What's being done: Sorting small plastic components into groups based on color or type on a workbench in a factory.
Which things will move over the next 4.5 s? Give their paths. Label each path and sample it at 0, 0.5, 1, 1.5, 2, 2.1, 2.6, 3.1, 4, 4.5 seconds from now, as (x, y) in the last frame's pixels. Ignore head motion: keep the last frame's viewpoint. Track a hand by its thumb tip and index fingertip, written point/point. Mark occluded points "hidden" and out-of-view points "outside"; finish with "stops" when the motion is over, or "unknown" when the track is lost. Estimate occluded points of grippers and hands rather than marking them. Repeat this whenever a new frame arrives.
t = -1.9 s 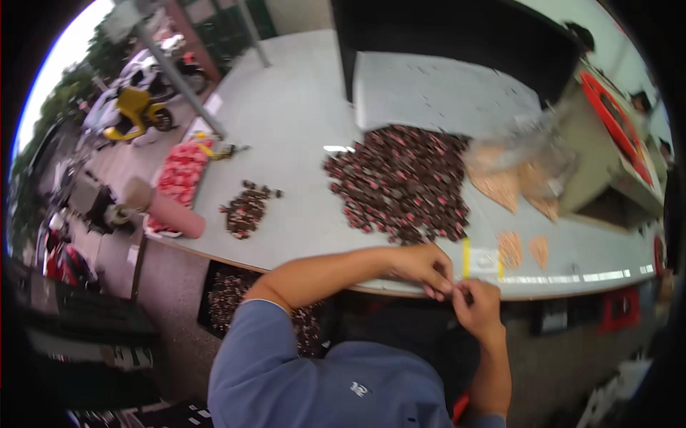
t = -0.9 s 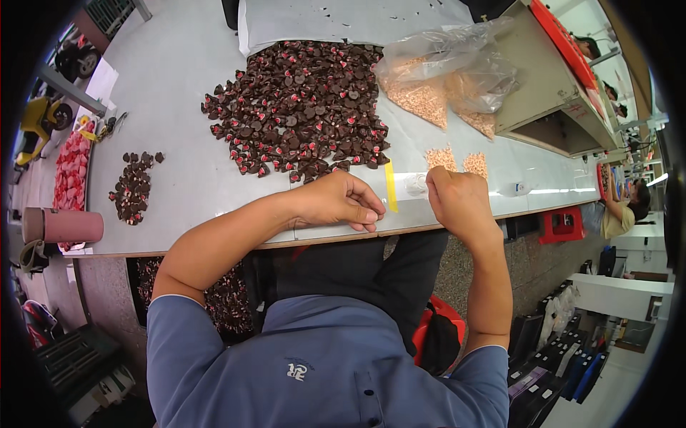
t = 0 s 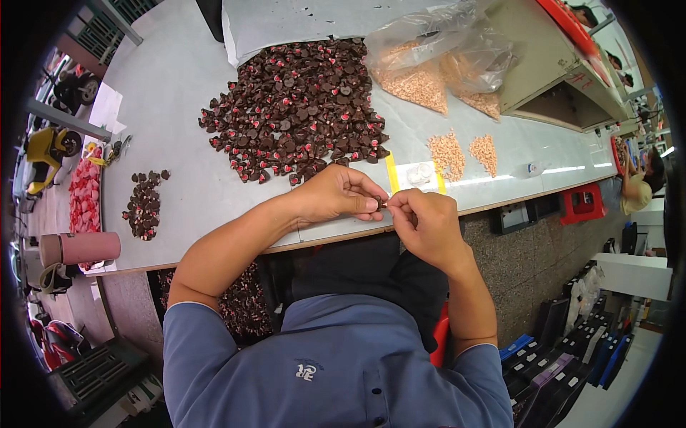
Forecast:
tiny beige plastic peg: hidden hidden hidden hidden (392, 211) (384, 210) (382, 213) (419, 190) (400, 202) (383, 203)
left hand: (378, 205)/(384, 199) (377, 206)/(384, 199) (370, 208)/(376, 200) (374, 212)/(381, 205) (379, 212)/(382, 208) (380, 210)/(381, 209) (379, 215)/(377, 216) (379, 214)/(382, 211) (380, 203)/(388, 200) (379, 204)/(386, 202)
right hand: (396, 207)/(398, 203) (407, 203)/(407, 198) (487, 168)/(490, 165) (481, 164)/(483, 166) (399, 204)/(404, 203) (389, 206)/(393, 205) (387, 215)/(391, 211) (424, 195)/(426, 191) (410, 199)/(412, 197) (392, 203)/(395, 200)

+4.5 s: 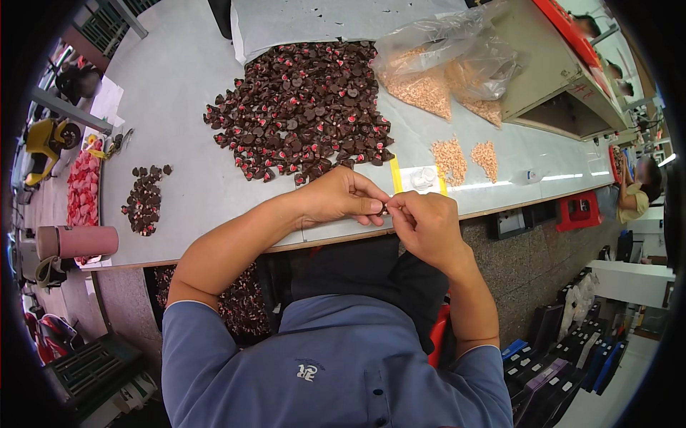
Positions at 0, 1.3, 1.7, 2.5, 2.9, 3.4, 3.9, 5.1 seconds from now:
dark brown plastic figure: hidden hidden (219, 131) (220, 164) (272, 172) (372, 198) (373, 202) hidden
tiny beige plastic peg: hidden hidden hidden hidden hidden hidden (446, 181) (385, 216)
left hand: (383, 206)/(389, 204) (185, 151)/(179, 133) (218, 139)/(210, 128) (223, 164)/(217, 157) (272, 177)/(276, 165) (369, 205)/(377, 194) (372, 211)/(380, 202) (382, 214)/(381, 217)
right hand: (396, 205)/(400, 203) (489, 183)/(488, 184) (491, 185)/(490, 188) (488, 187)/(487, 187) (458, 189)/(460, 186) (454, 186)/(454, 182) (451, 186)/(453, 182) (392, 216)/(395, 213)

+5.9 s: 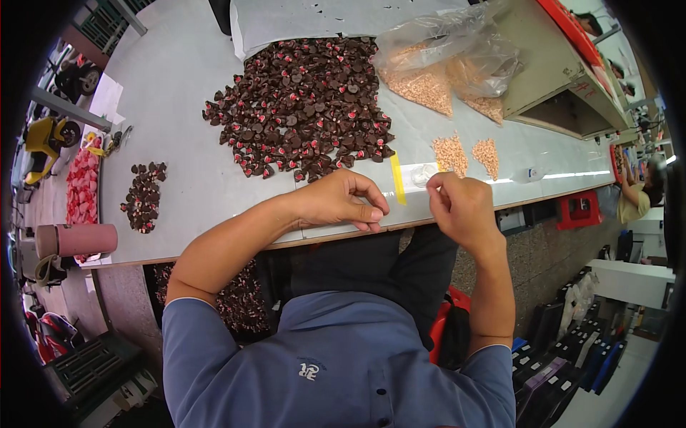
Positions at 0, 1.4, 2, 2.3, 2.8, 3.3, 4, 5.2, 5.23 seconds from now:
tiny beige plastic peg: (429, 186) (387, 201) (384, 210) hidden hidden hidden hidden hidden hidden
tiny beige plastic peg: hidden hidden hidden hidden hidden (404, 204) (399, 206) (383, 215) (385, 215)
left hand: (384, 214)/(384, 211) (382, 205)/(386, 198) (380, 211)/(386, 203) (372, 211)/(377, 203) (376, 214)/(383, 204) (394, 205)/(396, 203) (393, 205)/(391, 204) (381, 215)/(378, 216) (382, 216)/(379, 217)
right hand: (435, 189)/(436, 186) (397, 205)/(399, 201) (499, 183)/(495, 182) (492, 182)/(495, 178) (493, 177)/(495, 178) (410, 199)/(415, 202) (403, 206)/(406, 205) (391, 217)/(393, 212) (392, 217)/(394, 212)

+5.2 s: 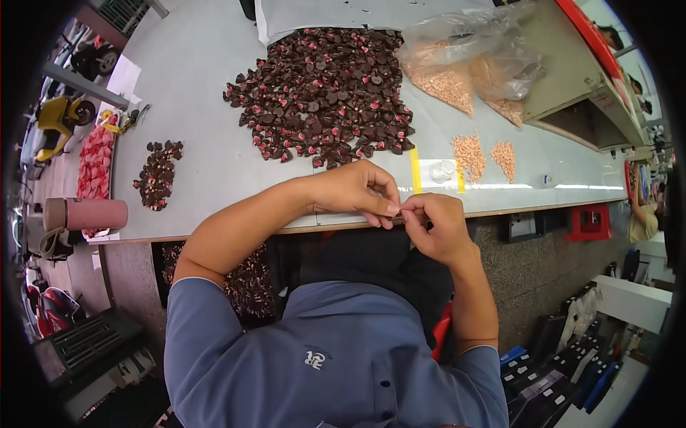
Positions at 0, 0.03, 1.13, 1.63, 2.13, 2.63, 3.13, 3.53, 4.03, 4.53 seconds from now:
dark brown plastic figure: hidden hidden (407, 206) (407, 201) (407, 202) (396, 206) (398, 170) hidden hidden hidden
tiny beige plastic peg: (401, 210) (402, 210) (457, 173) (411, 198) (410, 201) (396, 209) hidden hidden hidden hidden
left hand: (399, 210)/(395, 211) (400, 210)/(397, 212) (402, 204)/(410, 201) (402, 199)/(410, 196) (403, 201)/(410, 199) (395, 204)/(401, 202) (391, 174)/(398, 167) (206, 154)/(200, 135) (252, 127)/(245, 112) (247, 135)/(244, 127)
right hand: (408, 212)/(410, 208) (410, 212)/(412, 208) (461, 174)/(465, 174) (421, 198)/(423, 197) (419, 198)/(423, 196) (406, 198)/(418, 189) (502, 188)/(505, 188) (508, 180)/(506, 183) (502, 187)/(502, 189) (496, 184)/(496, 188)

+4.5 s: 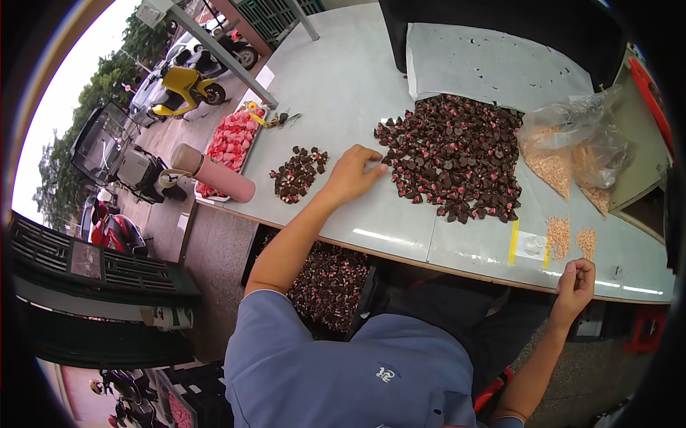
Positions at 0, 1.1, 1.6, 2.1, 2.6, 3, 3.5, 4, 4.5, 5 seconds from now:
dark brown plastic figure: (386, 162) (485, 252) (491, 265) (494, 259) (497, 253) hidden hidden hidden hidden (495, 254)
tiny beige plastic peg: hidden hidden (540, 265) (499, 259) (500, 252) (493, 262) (491, 267) (499, 268) (541, 248) (538, 249)
left hand: (383, 169)/(381, 161) (484, 255)/(493, 253) (489, 266)/(493, 264) (491, 259)/(496, 257) (496, 254)/(493, 254) (491, 261)/(488, 263) (489, 266)/(487, 267) (491, 266)/(491, 266) (491, 262)/(497, 258) (493, 255)/(501, 253)
right hand: (571, 262)/(571, 266) (548, 253)/(553, 255) (537, 265)/(539, 267) (502, 255)/(503, 258) (504, 258)/(503, 257) (497, 265)/(502, 263) (492, 270)/(497, 268) (504, 270)/(506, 268) (547, 250)/(549, 248) (544, 251)/(545, 251)

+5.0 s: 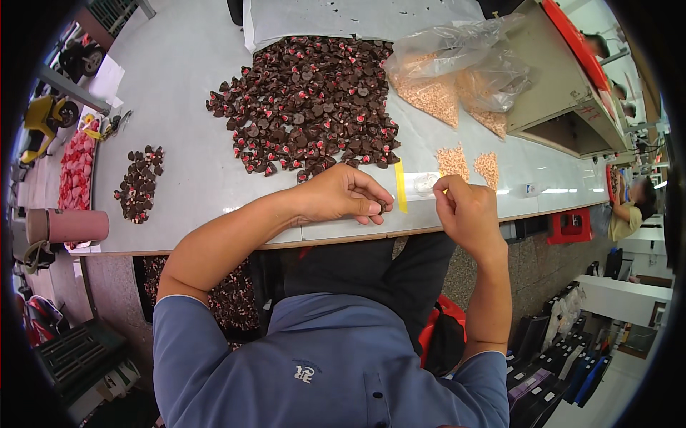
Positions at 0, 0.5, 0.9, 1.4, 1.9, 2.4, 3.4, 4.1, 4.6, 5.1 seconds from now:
tiny beige plastic peg: (434, 189) (390, 208) (385, 208) (377, 212) hidden hidden hidden hidden hidden hidden
tiny beige plastic peg: hidden hidden hidden hidden hidden hidden (384, 214) (399, 215) (440, 184) (439, 183)
left hand: (381, 209)/(390, 202) (381, 209)/(388, 203) (378, 208)/(385, 202) (371, 210)/(378, 204) (371, 212)/(379, 204) (370, 212)/(379, 205) (383, 219)/(381, 219) (384, 222)/(384, 221) (382, 216)/(389, 210) (383, 213)/(390, 210)
right hand: (442, 190)/(444, 190) (399, 210)/(402, 207) (393, 215)/(394, 211) (492, 196)/(487, 195) (488, 183)/(491, 183) (483, 183)/(486, 184) (391, 217)/(394, 214) (405, 217)/(408, 215) (446, 187)/(452, 187) (445, 186)/(449, 186)

